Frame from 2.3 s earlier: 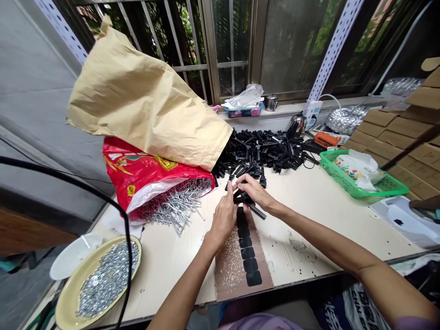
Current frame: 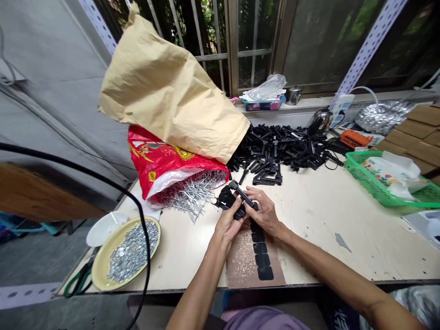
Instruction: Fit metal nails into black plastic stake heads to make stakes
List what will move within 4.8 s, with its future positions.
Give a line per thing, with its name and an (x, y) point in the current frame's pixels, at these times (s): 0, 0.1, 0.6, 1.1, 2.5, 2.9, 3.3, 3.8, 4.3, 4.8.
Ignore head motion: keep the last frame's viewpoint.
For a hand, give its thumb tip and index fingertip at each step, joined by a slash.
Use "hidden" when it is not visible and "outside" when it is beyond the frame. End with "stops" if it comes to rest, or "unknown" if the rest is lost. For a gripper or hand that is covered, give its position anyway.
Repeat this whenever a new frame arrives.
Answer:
bunch of black plastic stake heads: (231, 201) (227, 205) (196, 226) (197, 226) (189, 231) (194, 224) (198, 222) (186, 223) (196, 219) (189, 224)
left hand: (241, 200)/(240, 195) (234, 207)/(233, 202) (205, 236)/(201, 226) (200, 234)/(195, 226) (187, 242)/(183, 233) (190, 237)/(189, 230) (195, 236)/(193, 228) (185, 234)/(185, 227) (200, 233)/(197, 226) (190, 232)/(188, 225)
right hand: (247, 204)/(246, 200) (241, 213)/(237, 207) (214, 210)/(217, 208) (219, 203)/(213, 197) (182, 189)/(180, 187) (178, 219)/(182, 220) (168, 216)/(167, 207) (214, 199)/(216, 200) (194, 204)/(195, 207) (186, 203)/(186, 204)

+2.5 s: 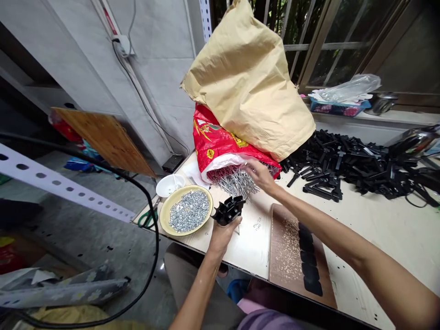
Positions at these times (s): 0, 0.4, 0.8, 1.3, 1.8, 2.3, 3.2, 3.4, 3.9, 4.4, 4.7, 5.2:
bunch of black plastic stake heads: (229, 210) (236, 206) (241, 206) (231, 201) (243, 202) (234, 202) (248, 201) (246, 202) (227, 194) (234, 195) (241, 196) (247, 194)
left hand: (242, 218)/(237, 210) (245, 215)/(242, 209) (251, 216)/(248, 208) (246, 211)/(242, 204) (256, 215)/(252, 208) (249, 211)/(245, 204) (255, 212)/(253, 207) (256, 212)/(253, 208) (242, 206)/(235, 198) (248, 206)/(242, 199) (253, 207)/(248, 202) (260, 206)/(256, 200)
right hand: (244, 169)/(240, 167) (247, 195)/(247, 197) (246, 189)/(241, 181) (266, 189)/(265, 190) (266, 186)/(263, 189) (249, 183)/(247, 184) (260, 178)/(255, 161) (253, 186)/(246, 176) (247, 193)/(250, 195) (262, 187)/(252, 175) (261, 168)/(258, 160) (260, 182)/(253, 172)

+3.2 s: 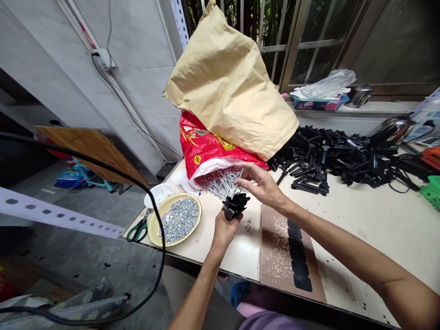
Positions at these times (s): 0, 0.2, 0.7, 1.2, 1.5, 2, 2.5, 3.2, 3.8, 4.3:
bunch of black plastic stake heads: (234, 205) (233, 207) (213, 201) (220, 201) (227, 201) (232, 199) (247, 186) (255, 194) (237, 185) (239, 185)
left hand: (242, 215)/(240, 211) (242, 215)/(240, 211) (227, 211)/(221, 204) (233, 210)/(228, 204) (239, 211)/(235, 206) (245, 210)/(242, 204) (259, 194)/(251, 184) (266, 189)/(262, 178) (258, 187)/(253, 191) (263, 188)/(257, 190)
right hand: (239, 182)/(234, 166) (233, 192)/(226, 182) (236, 197)/(240, 198) (250, 189)/(239, 179) (240, 173)/(238, 165) (238, 188)/(231, 178) (266, 199)/(258, 179) (265, 197)/(263, 182) (284, 191)/(279, 185) (285, 197)/(280, 192)

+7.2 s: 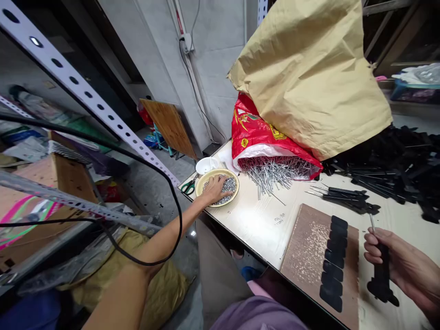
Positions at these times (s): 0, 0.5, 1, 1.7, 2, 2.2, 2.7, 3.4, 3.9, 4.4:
black stake with metal nail: (382, 269) (386, 279) (391, 290) (399, 316) (401, 317) (403, 319) (398, 318) (351, 255) (349, 251) (358, 258)
handful of small metal washers: hidden hidden (224, 181) (275, 214) (278, 213) (278, 213) (280, 216) (270, 212) stops
left hand: (233, 192)/(229, 179) (228, 187)/(227, 186) (231, 178)/(231, 181) (278, 221)/(272, 214) (279, 224)/(280, 214) (276, 221)/(283, 212) (288, 230)/(292, 229) (299, 218)/(298, 218) (308, 221)/(304, 219) (309, 223)/(307, 220)

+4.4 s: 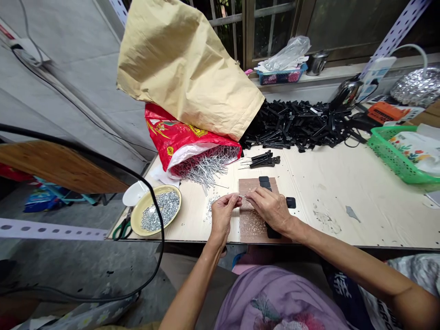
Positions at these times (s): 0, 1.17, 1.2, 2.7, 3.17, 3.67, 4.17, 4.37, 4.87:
left hand: (238, 196)/(239, 194) (241, 195)/(242, 198) (241, 196)/(243, 198) (247, 193)/(246, 197) stops

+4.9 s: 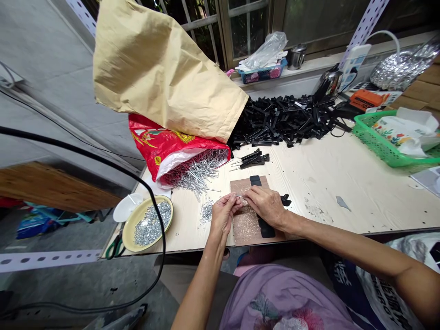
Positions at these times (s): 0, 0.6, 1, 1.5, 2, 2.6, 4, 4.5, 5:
black stake with metal nail: (268, 200) (268, 201) (269, 202) (270, 204) (271, 202) (282, 176) (287, 192) (304, 187) (302, 176)
left hand: (238, 196)/(236, 195) (238, 198)/(237, 199) (239, 199)/(239, 200) (240, 199)/(240, 202) (243, 201)/(241, 204) (247, 194)/(243, 188) unknown
right hand: (246, 197)/(247, 198) (248, 199)/(247, 200) (248, 201)/(248, 201) (249, 201)/(250, 203) (250, 203)/(248, 205) (265, 180)/(264, 183) (273, 198)/(270, 201) (282, 188)/(279, 188) (249, 168)/(249, 169)

